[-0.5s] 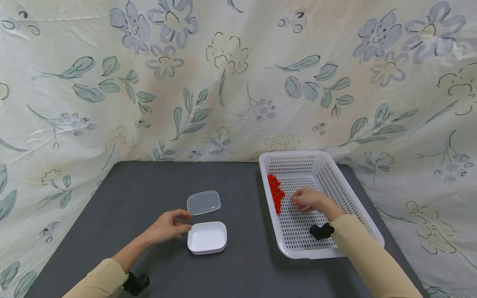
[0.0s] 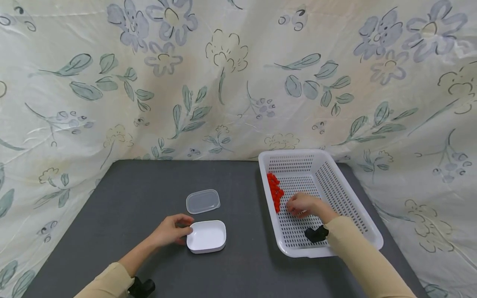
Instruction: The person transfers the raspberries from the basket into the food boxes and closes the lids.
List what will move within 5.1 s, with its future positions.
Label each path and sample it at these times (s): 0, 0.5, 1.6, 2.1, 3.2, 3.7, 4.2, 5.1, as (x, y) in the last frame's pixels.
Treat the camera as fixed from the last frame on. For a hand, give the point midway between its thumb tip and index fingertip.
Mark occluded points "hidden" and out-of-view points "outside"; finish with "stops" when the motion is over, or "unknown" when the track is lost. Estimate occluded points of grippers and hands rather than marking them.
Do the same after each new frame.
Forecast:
red raspberry: (277, 209) (277, 209) (277, 209) (281, 200) (259, 188) (231, 203) (211, 223) hidden
right hand: (289, 208) (283, 210) (278, 208) (282, 198) (259, 188) (231, 203) (210, 225) (198, 240)

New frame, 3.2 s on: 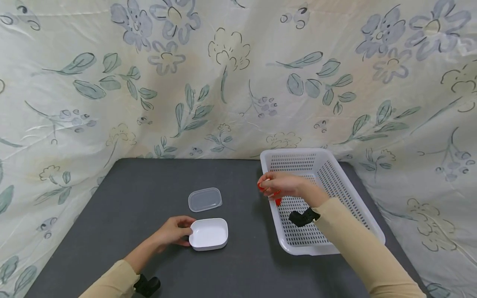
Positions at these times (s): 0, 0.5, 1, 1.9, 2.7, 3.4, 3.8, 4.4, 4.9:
red raspberry: (261, 186) (233, 201) (213, 221) hidden (197, 242) stops
right hand: (261, 186) (233, 201) (212, 222) (200, 238) (210, 212) (257, 177) (279, 176) (289, 192) (287, 201)

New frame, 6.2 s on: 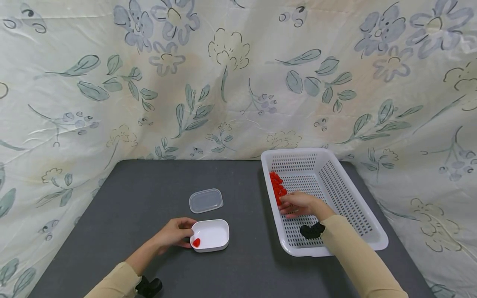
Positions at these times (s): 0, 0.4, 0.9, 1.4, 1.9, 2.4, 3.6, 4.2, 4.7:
red raspberry: (279, 203) (279, 202) (282, 194) (278, 182) (251, 186) (226, 203) hidden (213, 241) (213, 241)
right hand: (282, 201) (279, 199) (282, 191) (277, 180) (251, 187) (226, 204) (203, 237) (203, 222) (226, 193)

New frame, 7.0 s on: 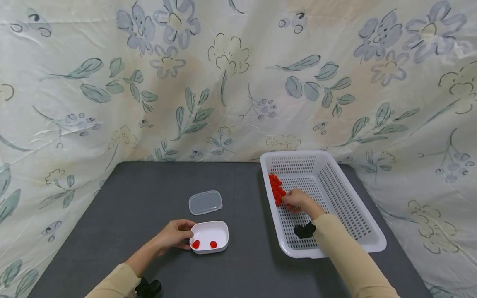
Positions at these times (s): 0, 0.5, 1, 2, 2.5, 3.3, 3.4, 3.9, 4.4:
red raspberry: hidden (279, 204) (279, 207) (282, 190) (269, 180) (236, 192) (231, 197) (215, 214) (211, 225)
right hand: (286, 201) (282, 203) (279, 205) (282, 186) (270, 180) (235, 192) (230, 195) (213, 213) (203, 231)

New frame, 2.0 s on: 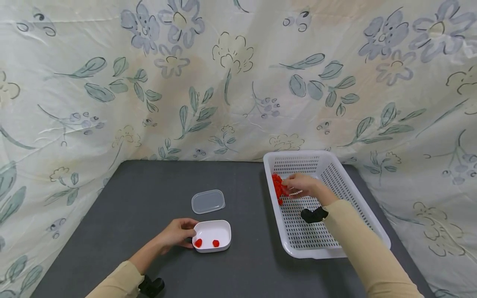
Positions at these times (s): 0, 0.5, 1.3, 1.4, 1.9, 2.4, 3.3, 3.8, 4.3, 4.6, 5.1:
red raspberry: (285, 190) (272, 180) (239, 191) (234, 196) (218, 213) (213, 223) (205, 243) stops
right hand: (285, 185) (273, 179) (238, 191) (233, 194) (216, 212) (206, 229) (206, 238) (213, 209) (238, 181) (259, 171) (282, 173)

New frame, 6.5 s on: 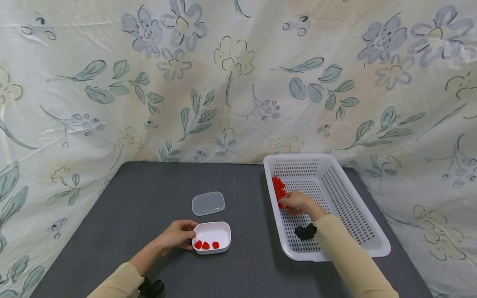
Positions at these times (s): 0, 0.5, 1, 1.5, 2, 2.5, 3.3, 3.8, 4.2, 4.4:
red raspberry: (281, 205) (281, 206) (281, 207) (284, 200) (285, 184) (264, 184) (230, 204) (214, 222) (209, 230) (208, 233)
right hand: (284, 204) (281, 204) (280, 205) (284, 197) (283, 181) (264, 181) (228, 203) (212, 220) (207, 229) (206, 232)

